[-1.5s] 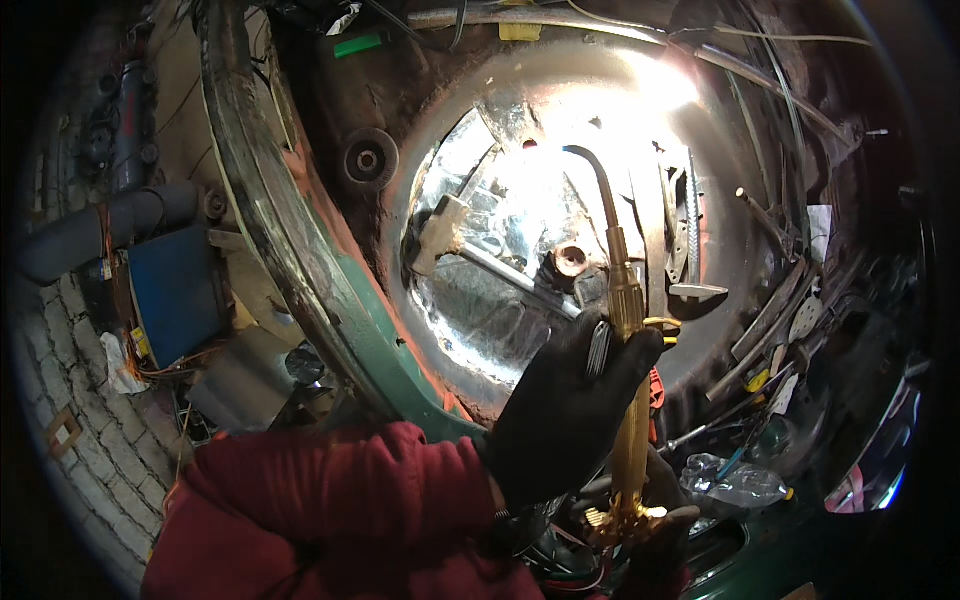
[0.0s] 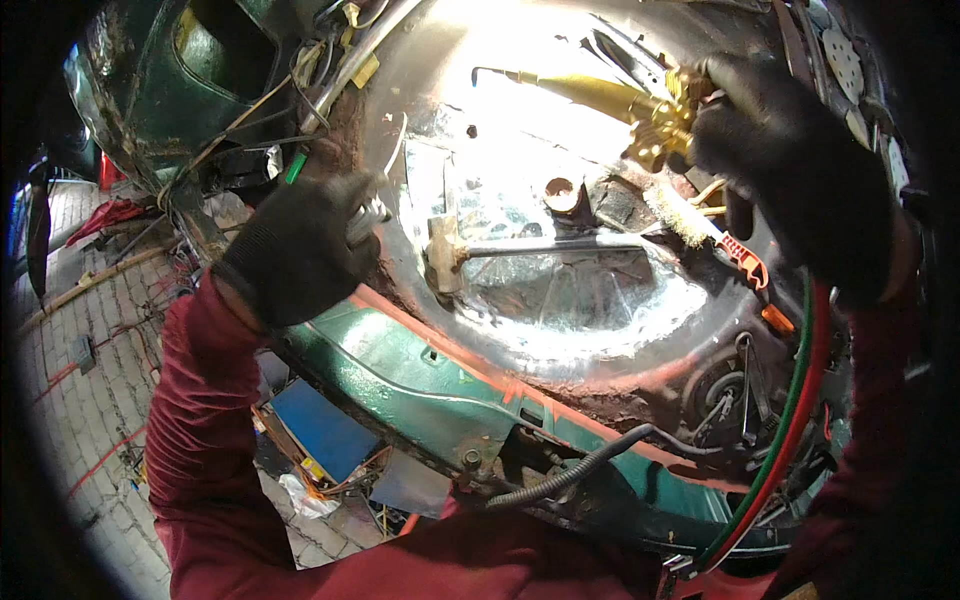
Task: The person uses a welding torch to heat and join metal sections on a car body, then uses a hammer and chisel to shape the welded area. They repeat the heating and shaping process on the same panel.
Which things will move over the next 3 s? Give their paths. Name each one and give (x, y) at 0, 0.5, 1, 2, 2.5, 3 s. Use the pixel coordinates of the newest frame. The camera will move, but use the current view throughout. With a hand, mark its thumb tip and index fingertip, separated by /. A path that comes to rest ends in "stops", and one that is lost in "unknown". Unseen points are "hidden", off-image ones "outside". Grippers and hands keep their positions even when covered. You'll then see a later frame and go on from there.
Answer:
brass welding torch: (627, 105) (641, 157) (616, 253) (574, 255) (562, 261) (559, 256)
coil of welding filler wire: (365, 220) (400, 238) (353, 164) (338, 204) (363, 265) (370, 270)
left hand: (362, 226)/(376, 180) (401, 240)/(420, 194) (377, 172)/(399, 156) (332, 120)/(349, 114) (354, 187)/(373, 178) (356, 190)/(377, 186)
right hand: (711, 141)/(683, 102) (674, 178)/(687, 174) (628, 275)/(635, 275) (596, 300)/(602, 303) (587, 304)/(591, 315) (582, 291)/(587, 306)

